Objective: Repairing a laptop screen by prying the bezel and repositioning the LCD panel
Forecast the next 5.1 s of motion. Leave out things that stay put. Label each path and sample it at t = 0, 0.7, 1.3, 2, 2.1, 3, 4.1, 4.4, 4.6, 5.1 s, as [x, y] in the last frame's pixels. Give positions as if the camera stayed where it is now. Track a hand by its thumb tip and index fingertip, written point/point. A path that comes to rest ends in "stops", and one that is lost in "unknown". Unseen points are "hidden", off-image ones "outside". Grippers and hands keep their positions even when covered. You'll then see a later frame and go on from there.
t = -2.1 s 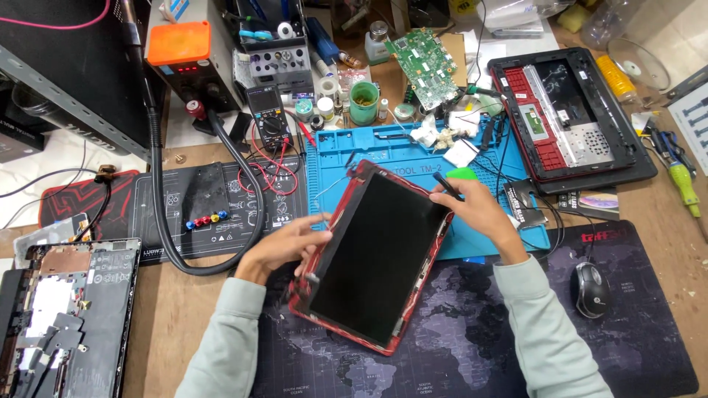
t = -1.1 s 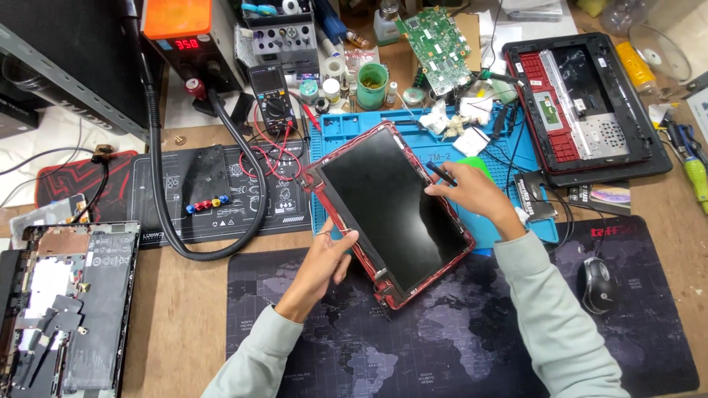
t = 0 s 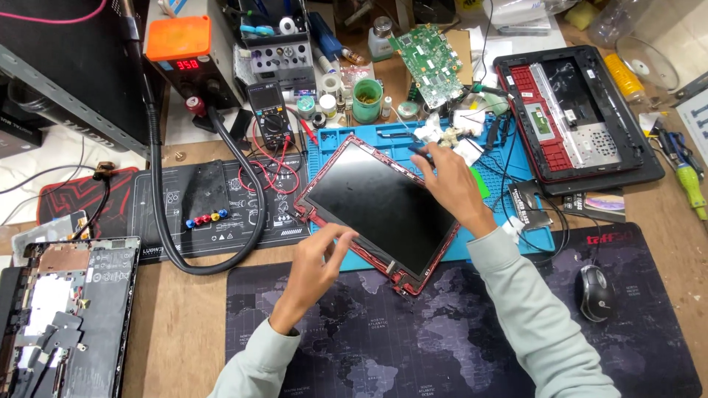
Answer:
laptop screen in red lid: [378, 214] [381, 216] [380, 218] [381, 229] [380, 229] [377, 231] [374, 225] stops
dark blue precision screwdriver: [423, 156] [423, 170] [418, 176] [415, 178] [414, 181] [372, 164] [281, 206] [278, 206] [281, 204] hidden
left hand: [353, 233]/[359, 235] [302, 205]/[302, 190] [309, 204]/[307, 191] [309, 210]/[311, 205] [307, 211]/[310, 204] [295, 203]/[303, 198] [277, 223]/[291, 208] [278, 223]/[291, 208] [277, 224]/[293, 209] [282, 224]/[292, 215]
right hand: [414, 161]/[420, 157] [412, 182]/[416, 178] [407, 188]/[414, 177] [406, 193]/[415, 191] [404, 197]/[415, 195] [366, 167]/[364, 148] [288, 210]/[285, 188] [284, 209]/[277, 188] [281, 210]/[280, 188] [263, 209]/[259, 201]

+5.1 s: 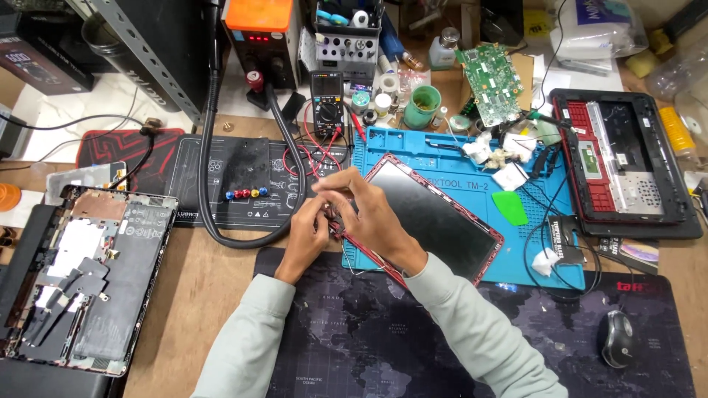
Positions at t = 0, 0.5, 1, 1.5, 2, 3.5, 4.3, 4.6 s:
dark blue precision screwdriver: hidden hidden hidden hidden hidden hidden [379, 169] [453, 153]
left hand: [321, 212]/[333, 206] [320, 212]/[332, 208] [326, 207]/[334, 212] [322, 210]/[331, 214] [326, 208]/[337, 209] [324, 209]/[336, 210] [334, 206]/[336, 206] [337, 207]/[343, 208]
right hand: [321, 195]/[319, 186] [322, 186]/[321, 173] [320, 199]/[322, 191] [322, 194]/[315, 183] [326, 197]/[325, 187] [329, 198]/[325, 183] [380, 172]/[400, 156] [463, 145]/[489, 135]

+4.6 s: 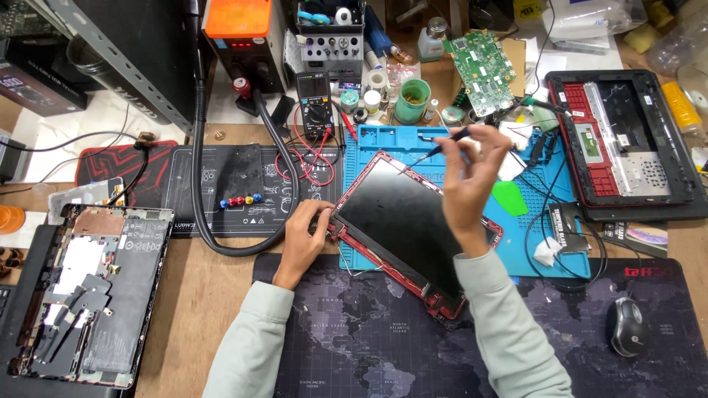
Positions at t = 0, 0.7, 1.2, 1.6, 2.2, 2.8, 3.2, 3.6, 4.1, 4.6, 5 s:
dark blue precision screwdriver: [438, 148] [448, 142] [457, 139] [455, 140] [454, 139] [456, 139] stops
left hand: [329, 209]/[335, 210] [334, 214]/[338, 214] [337, 213]/[342, 212] [339, 216]/[340, 215] [325, 210]/[326, 220] [325, 211]/[328, 219] [316, 211]/[320, 222] [347, 185]/[348, 184] [366, 190]/[363, 189] [358, 185]/[356, 188] [367, 159]/[367, 160]
right hand: [449, 139]/[473, 127] [452, 130]/[464, 116] [463, 126]/[480, 115] [461, 127]/[479, 113] [462, 127]/[478, 114] [463, 126]/[480, 113] [464, 126]/[481, 113] [468, 124]/[485, 111] stops

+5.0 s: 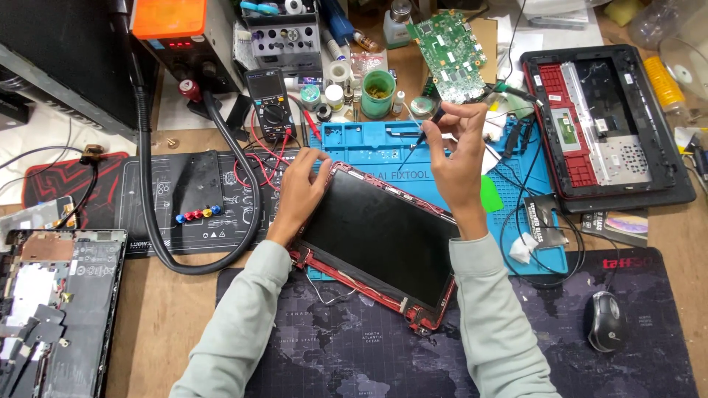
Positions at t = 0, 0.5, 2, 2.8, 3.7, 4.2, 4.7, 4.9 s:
left hand: [329, 162]/[330, 162] [324, 153]/[330, 152] [322, 152]/[329, 152] [331, 157]/[336, 158] [328, 153]/[335, 154] [318, 151]/[321, 151] [328, 159]/[326, 159] [325, 160]/[328, 155]

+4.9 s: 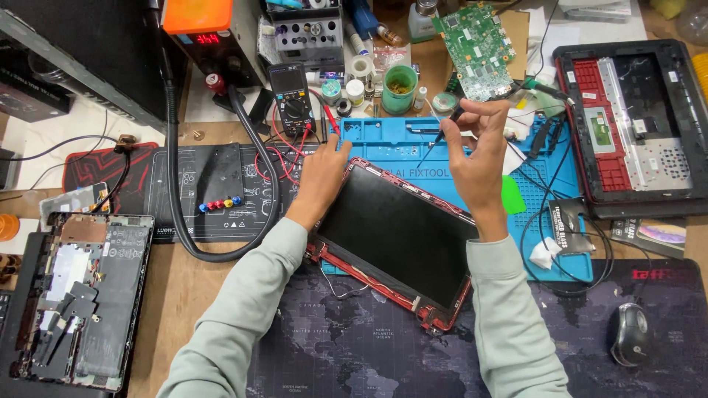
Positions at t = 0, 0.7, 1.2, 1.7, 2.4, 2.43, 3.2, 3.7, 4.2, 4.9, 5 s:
dark blue precision screwdriver: [440, 135] [442, 134] [441, 133] [439, 134] [437, 136] [437, 136] [486, 203] [583, 287] [568, 296] stops
left hand: [343, 156]/[345, 150] [347, 152]/[349, 149] [337, 159]/[338, 155] [337, 167]/[350, 155] [335, 165]/[347, 155] [335, 165]/[346, 155] [445, 228]/[449, 235] [512, 298]/[517, 297] [500, 300]/[504, 302] stops
right hand: [450, 121]/[469, 102] [450, 120]/[468, 104] [449, 120]/[467, 103] [447, 120]/[465, 103] [442, 121]/[459, 103] [441, 122]/[456, 104] [516, 217]/[541, 199] [616, 335]/[649, 322] [610, 330]/[637, 318] [615, 331]/[637, 318] [619, 331]/[641, 318]

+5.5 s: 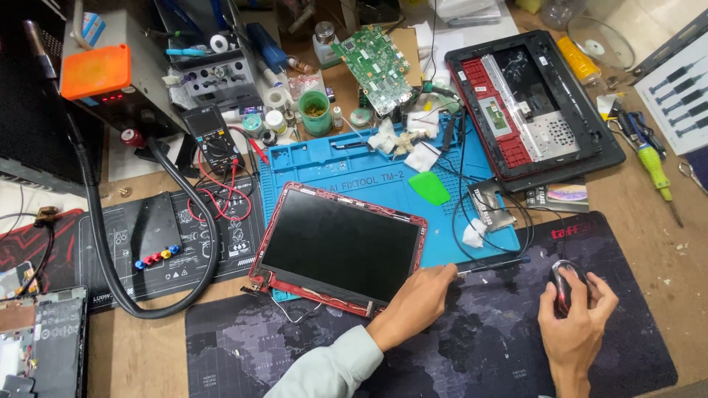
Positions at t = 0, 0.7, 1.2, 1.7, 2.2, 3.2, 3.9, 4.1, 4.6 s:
dark blue precision screwdriver: [494, 265] [496, 266] [497, 266] [497, 266] [497, 267] [439, 215] [330, 171] [317, 163] [315, 157]
black computer mouse: [566, 287] [568, 288] [562, 282] [560, 282] [559, 282] [548, 287] stops
left hand: [443, 284]/[446, 286] [441, 286]/[445, 290] [441, 287]/[446, 288] [442, 285]/[444, 291] [442, 285]/[444, 289] [392, 249]/[400, 249] [292, 201]/[301, 195] [275, 188]/[280, 187] [283, 169]/[286, 169]
right hand: [553, 288]/[563, 271] [553, 288]/[567, 273] [542, 286]/[561, 271] [546, 285]/[561, 271] [543, 284]/[561, 269] [443, 225]/[447, 203] [335, 165]/[333, 154] [321, 156]/[318, 150] [317, 155]/[313, 155]

